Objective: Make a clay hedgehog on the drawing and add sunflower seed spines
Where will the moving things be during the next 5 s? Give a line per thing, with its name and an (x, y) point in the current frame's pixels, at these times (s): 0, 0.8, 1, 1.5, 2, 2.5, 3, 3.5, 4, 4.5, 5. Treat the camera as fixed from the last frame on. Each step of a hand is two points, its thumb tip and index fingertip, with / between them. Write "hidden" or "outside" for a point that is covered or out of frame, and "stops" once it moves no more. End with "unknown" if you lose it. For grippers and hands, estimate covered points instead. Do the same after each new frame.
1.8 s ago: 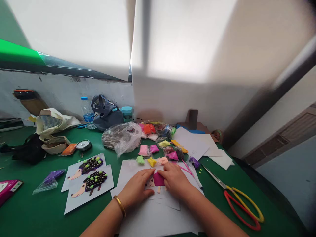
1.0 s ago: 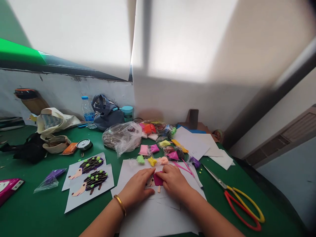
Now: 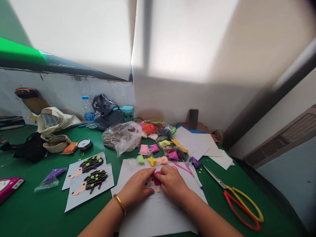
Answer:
left hand: (150, 190)/(157, 170) (151, 190)/(157, 169) (151, 191)/(157, 170) (154, 188)/(161, 177) (161, 190)/(163, 175) (162, 185)/(165, 172) (155, 178)/(159, 166) (157, 182)/(161, 169) (159, 211)/(161, 172) (159, 210)/(161, 172) (160, 208)/(162, 174)
right hand: (160, 182)/(155, 178) (163, 178)/(156, 174) (167, 177)/(158, 171) (169, 177)/(160, 172) (171, 177)/(160, 169) (173, 176)/(163, 166) (172, 177)/(162, 173) (171, 178)/(160, 173) (175, 180)/(162, 172) (176, 186)/(165, 176) (171, 191)/(165, 183)

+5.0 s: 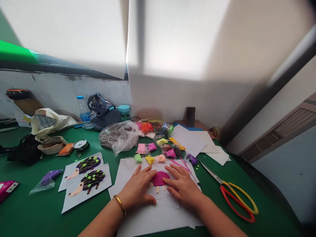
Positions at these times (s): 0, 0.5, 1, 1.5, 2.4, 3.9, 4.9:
left hand: (157, 205)/(160, 173) (156, 206)/(159, 170) (155, 206)/(158, 170) (154, 200)/(158, 169) (153, 202)/(156, 167) (157, 198)/(160, 177) (162, 195)/(160, 175)
right hand: (169, 188)/(163, 180) (164, 192)/(158, 185) (162, 192)/(155, 186) (160, 191)/(154, 184) (157, 187)/(153, 177) (164, 181)/(159, 178) (164, 181)/(158, 175)

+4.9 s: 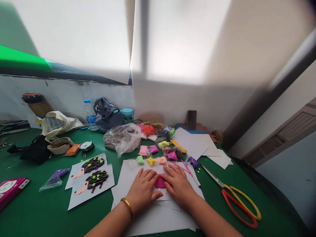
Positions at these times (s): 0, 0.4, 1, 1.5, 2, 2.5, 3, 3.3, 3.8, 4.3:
left hand: (163, 196)/(161, 176) (163, 199)/(165, 184) (162, 195)/(166, 182) (163, 192)/(165, 180) (165, 200)/(168, 179) (159, 199)/(162, 179) (152, 191)/(156, 176) (150, 192)/(156, 174) (150, 188)/(155, 171) (154, 184)/(156, 170)
right hand: (166, 182)/(160, 176) (175, 185)/(167, 177) (170, 186)/(163, 182) (165, 186)/(161, 174) (175, 179)/(169, 172) (172, 185)/(163, 176) (172, 190)/(162, 183) (170, 193)/(160, 187) (167, 194)/(158, 189) (167, 192)/(158, 187)

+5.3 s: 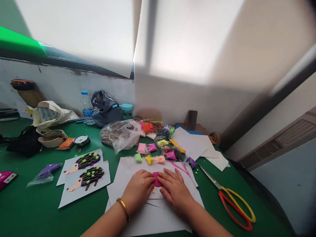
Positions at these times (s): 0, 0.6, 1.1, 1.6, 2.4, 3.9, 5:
left hand: (154, 184)/(158, 183) (156, 190)/(158, 177) (159, 195)/(161, 180) (159, 195)/(162, 179) (159, 194)/(162, 180) (158, 194)/(161, 178) (154, 196)/(155, 166)
right hand: (161, 190)/(156, 179) (162, 185)/(161, 170) (165, 187)/(163, 171) (162, 188)/(160, 173) (161, 189)/(160, 171) (165, 196)/(160, 182) (164, 195)/(160, 184)

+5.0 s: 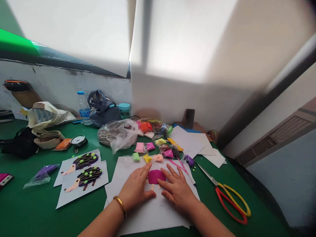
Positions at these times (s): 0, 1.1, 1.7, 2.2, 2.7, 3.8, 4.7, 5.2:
small plastic bag of magenta clay: (168, 153) (168, 153) (168, 153) (168, 153) (168, 153) (168, 153) (155, 176) (154, 177)
left hand: (152, 194)/(153, 164) (152, 195)/(153, 165) (151, 196)/(152, 165) (150, 194)/(153, 165) (147, 192)/(148, 165) (149, 180)/(150, 169) (152, 175)/(155, 170) (151, 174)/(151, 172)
right hand: (162, 193)/(158, 182) (155, 187)/(153, 175) (154, 185)/(153, 171) (152, 186)/(151, 172) (150, 188)/(148, 174) (170, 156)/(167, 151) (156, 180)/(153, 165) (154, 179)/(153, 167)

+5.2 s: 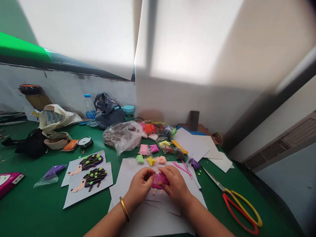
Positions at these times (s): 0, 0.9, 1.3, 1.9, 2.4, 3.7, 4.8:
small plastic bag of magenta clay: (159, 180) (159, 181) (159, 184) (160, 179) (160, 182) (160, 180) (165, 173)
left hand: (155, 177)/(155, 175) (154, 175)/(154, 177) (156, 183)/(159, 184) (152, 174)/(154, 173) (159, 179)/(161, 178) (154, 174)/(154, 174) (151, 172)/(152, 172)
right hand: (159, 182)/(158, 170) (163, 184)/(157, 175) (160, 180)/(155, 178) (162, 182)/(158, 171) (161, 183)/(155, 176) (158, 183)/(157, 175) (164, 174)/(162, 166)

